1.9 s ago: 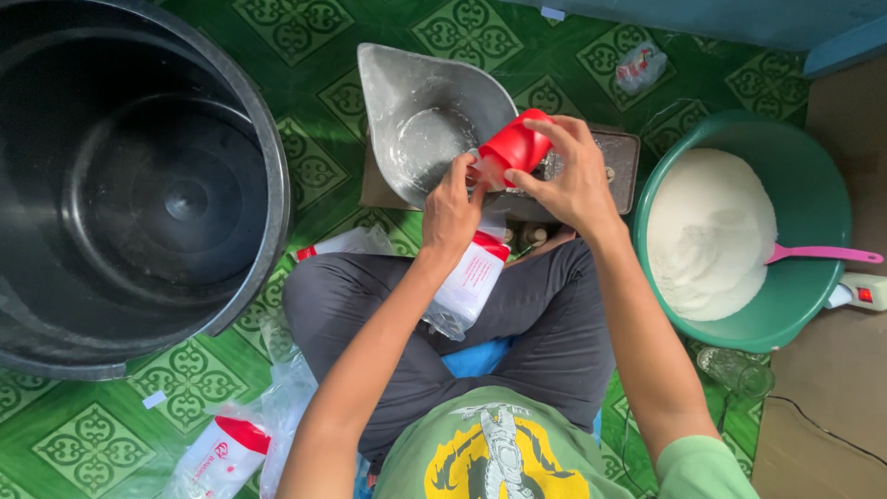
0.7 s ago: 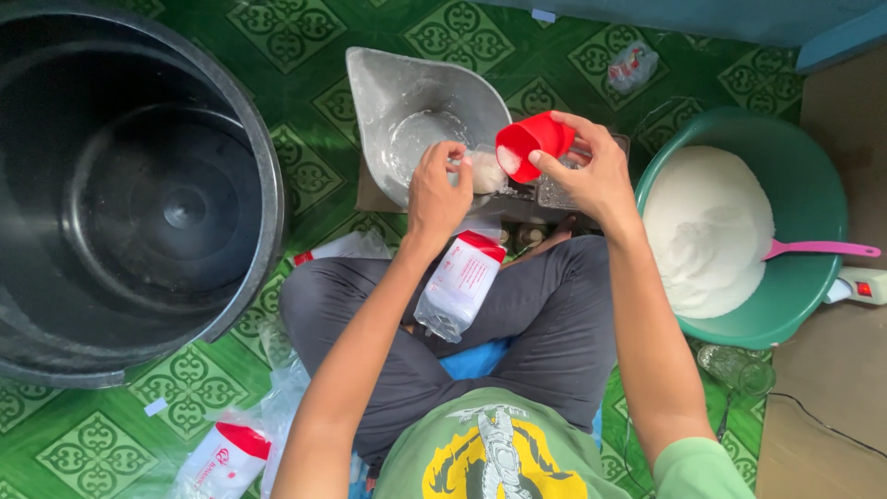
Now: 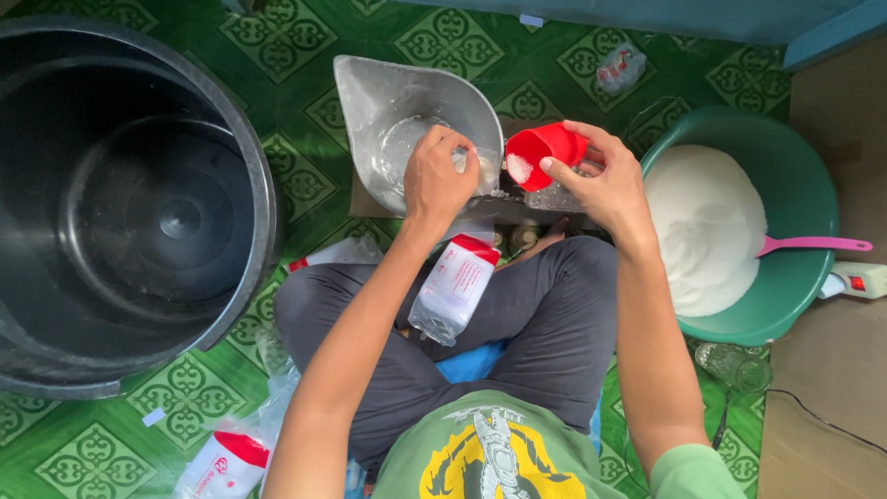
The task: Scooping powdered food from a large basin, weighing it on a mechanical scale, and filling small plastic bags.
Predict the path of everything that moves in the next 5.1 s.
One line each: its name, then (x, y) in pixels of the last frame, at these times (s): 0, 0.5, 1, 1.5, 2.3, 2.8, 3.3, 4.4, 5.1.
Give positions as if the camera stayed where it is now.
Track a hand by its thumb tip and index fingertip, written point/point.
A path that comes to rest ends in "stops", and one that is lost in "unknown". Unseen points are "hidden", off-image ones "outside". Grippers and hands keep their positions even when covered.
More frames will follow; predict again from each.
red plastic cup: (545, 154) (562, 157) (569, 166) (581, 173) (685, 222) (772, 266) (778, 261) (690, 246) (673, 239)
left hand: (470, 154)/(468, 154) (499, 188)/(485, 179) (497, 193)/(494, 193) (502, 185)/(493, 188) (433, 292)/(429, 292) (454, 319)/(455, 313) (455, 322)/(455, 315) (445, 271)/(441, 252) (453, 275)/(441, 239)
right hand: (543, 167)/(568, 123) (560, 168)/(586, 129) (566, 175)/(593, 138) (580, 181)/(606, 146) (687, 227)/(717, 206) (732, 284)/(800, 261) (745, 273)/(820, 263) (706, 256)/(734, 248) (691, 256)/(714, 240)

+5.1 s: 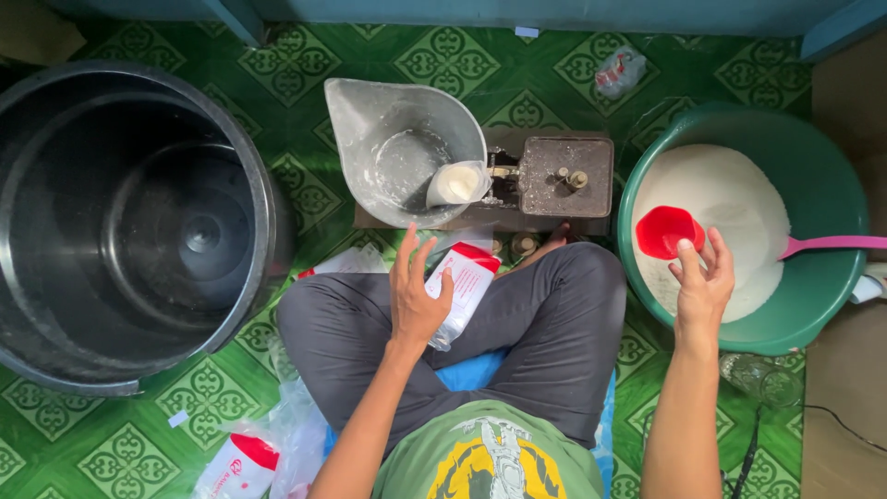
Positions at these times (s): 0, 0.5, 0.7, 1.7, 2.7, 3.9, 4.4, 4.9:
red plastic cup: (668, 231) (667, 235) (667, 237) (666, 239) (688, 246) (747, 267) (737, 241) (603, 169)
left hand: (448, 273)/(433, 239) (448, 273)/(435, 239) (448, 273)/(437, 239) (447, 265)/(440, 242) (406, 288)/(396, 269) (359, 308)/(356, 296) (343, 316)/(337, 300) (342, 312)/(333, 297)
right hand: (686, 247)/(712, 231) (685, 248)/(709, 234) (684, 249)/(709, 236) (678, 247)/(711, 238) (697, 254)/(736, 254) (746, 272)/(776, 280) (742, 249)/(772, 247) (614, 179)/(637, 159)

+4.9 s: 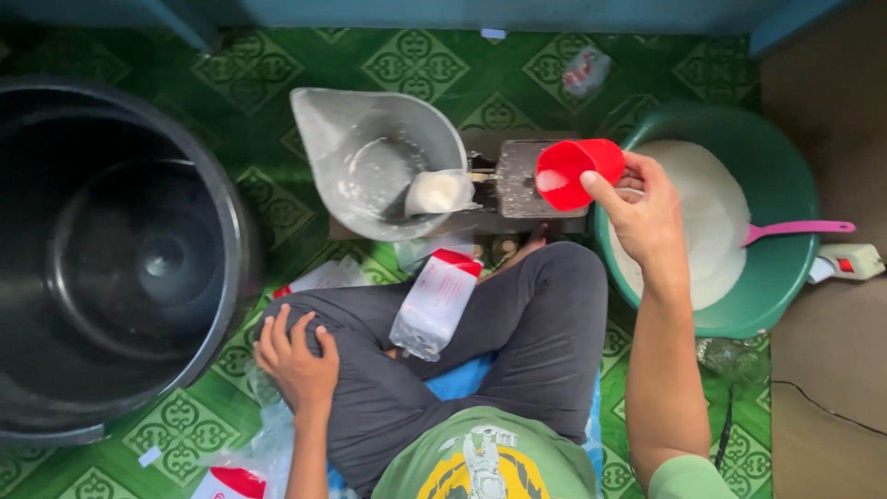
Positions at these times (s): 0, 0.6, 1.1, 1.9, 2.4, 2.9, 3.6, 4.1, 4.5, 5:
red plastic cup: (579, 172) (495, 162) (497, 166) (519, 158) (502, 165) (491, 165) (522, 163) (536, 171) (554, 179) (690, 245)
right hand: (592, 182)/(611, 161) (467, 194)/(518, 143) (473, 188)/(522, 148) (503, 170)/(549, 147) (480, 185)/(530, 151) (466, 188)/(515, 147) (510, 173)/(553, 152) (528, 179)/(570, 160) (550, 185)/(588, 171) (688, 251)/(728, 251)

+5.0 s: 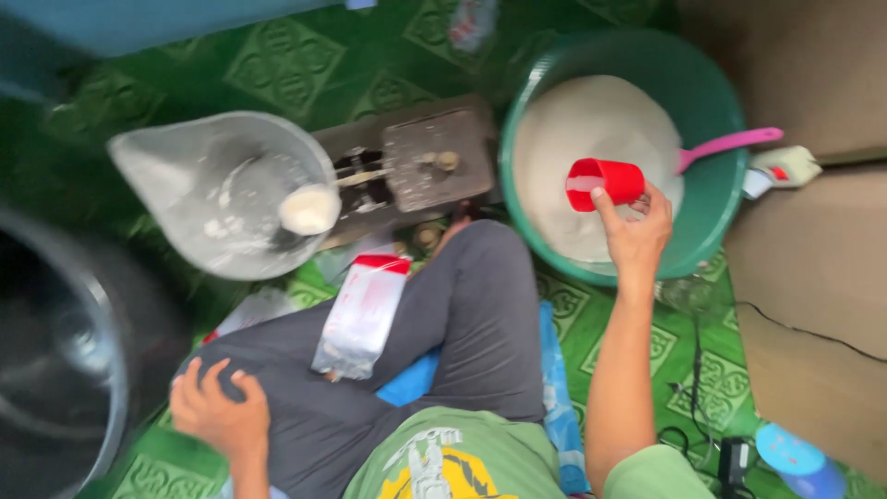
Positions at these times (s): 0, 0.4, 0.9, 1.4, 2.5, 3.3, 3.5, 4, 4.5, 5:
red plastic cup: (604, 184) (608, 190) (577, 190) stops
small clear bag of white powder: (309, 209) (309, 209) (309, 209) (309, 209) (298, 202) (183, 237) (87, 288) outside (93, 388) (110, 389)
left hand: (236, 379)/(225, 368) (236, 375)/(227, 363) (238, 376)/(229, 367) (279, 288)/(274, 272) (299, 210)/(291, 216) (174, 254)/(167, 258) (78, 301)/(65, 304) outside (92, 405)/(104, 400) (123, 414)/(131, 406)
right hand: (597, 195)/(638, 184) (595, 218)/(653, 177) (615, 229)/(635, 221) (439, 265)/(433, 248) (434, 260)/(429, 254) (433, 273)/(431, 265) (434, 274)/(432, 267) (439, 266)/(438, 262) (460, 255)/(454, 251) (447, 252)/(445, 251)

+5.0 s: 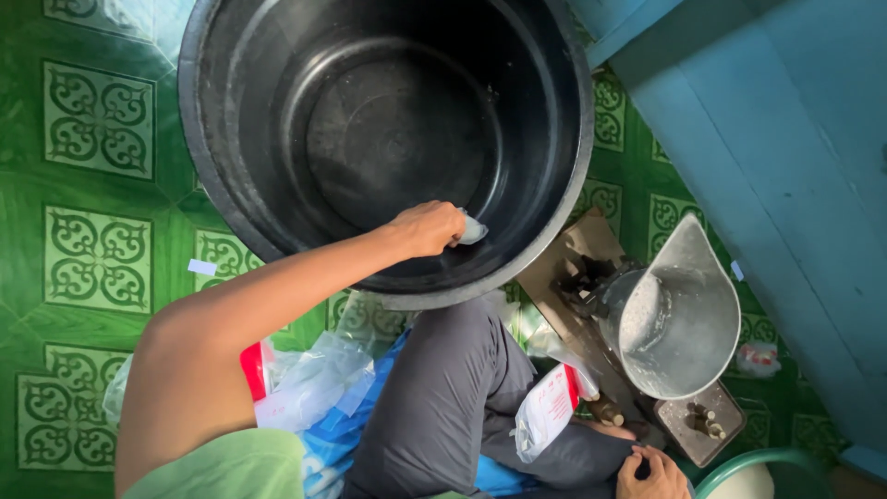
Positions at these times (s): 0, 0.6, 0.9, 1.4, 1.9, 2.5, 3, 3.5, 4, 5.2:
small empty clear plastic bag: hidden hidden hidden hidden hidden hidden (592, 383) (597, 403) (567, 472) (579, 472)
small empty clear plastic bag: hidden hidden hidden hidden hidden hidden hidden (552, 357) (507, 401) (506, 384)
left hand: (438, 239)/(449, 245) (459, 240)/(449, 237) (457, 228)/(462, 232) (475, 220)/(475, 221) (535, 388)/(536, 389) (506, 467)/(509, 450) (507, 473)/(517, 455) (527, 481)/(543, 460) outside/(563, 472) outside
right hand: (638, 458)/(638, 455) (636, 460)/(638, 455) (637, 457)/(640, 454) (633, 448)/(637, 445) (633, 450)/(640, 447) (579, 393)/(605, 382) (588, 385)/(590, 380) (595, 445)/(589, 431) (570, 485)/(560, 489) outside

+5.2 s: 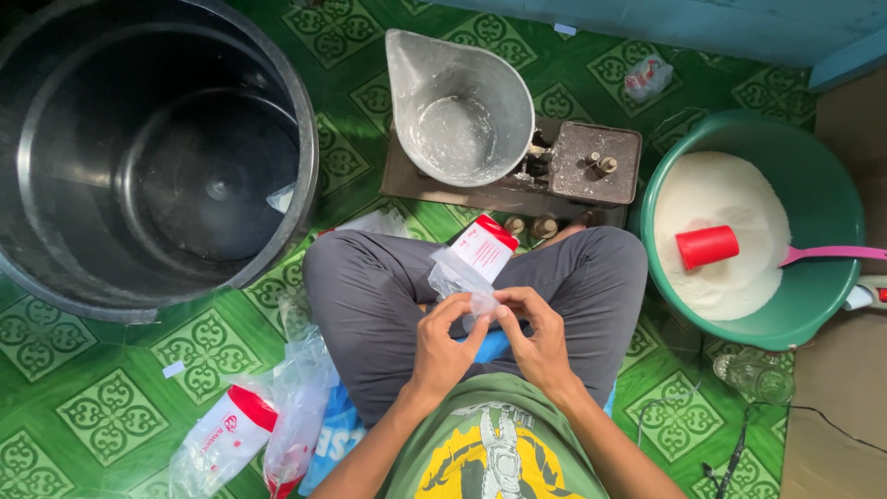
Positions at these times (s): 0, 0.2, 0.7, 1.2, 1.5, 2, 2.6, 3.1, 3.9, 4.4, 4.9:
small empty clear plastic bag: (464, 281) (466, 281) (505, 271) (562, 254) (552, 267) (484, 289) (488, 290) (517, 263) (498, 314) (475, 353) (521, 386)
small empty clear plastic bag: (457, 280) (455, 278) (450, 265) (419, 258) (421, 215) stops
left hand: (486, 316)/(482, 317) (497, 315)/(469, 333) (452, 292)/(450, 290) (390, 264)/(395, 266) (440, 284)/(441, 284) (501, 311)/(502, 309) (476, 313)/(495, 317) (504, 277)/(518, 255) (492, 347)/(502, 332) (472, 389)/(481, 372) (498, 403)/(519, 383)
right hand: (498, 307)/(495, 298) (482, 322)/(496, 296) (540, 279)/(529, 278) (600, 257)/(590, 254) (576, 267)/(566, 264) (502, 305)/(506, 298) (518, 291)/(516, 278) (517, 275)/(515, 265) (520, 325)/(514, 314) (503, 383)/(498, 371) (546, 414)/(545, 408)

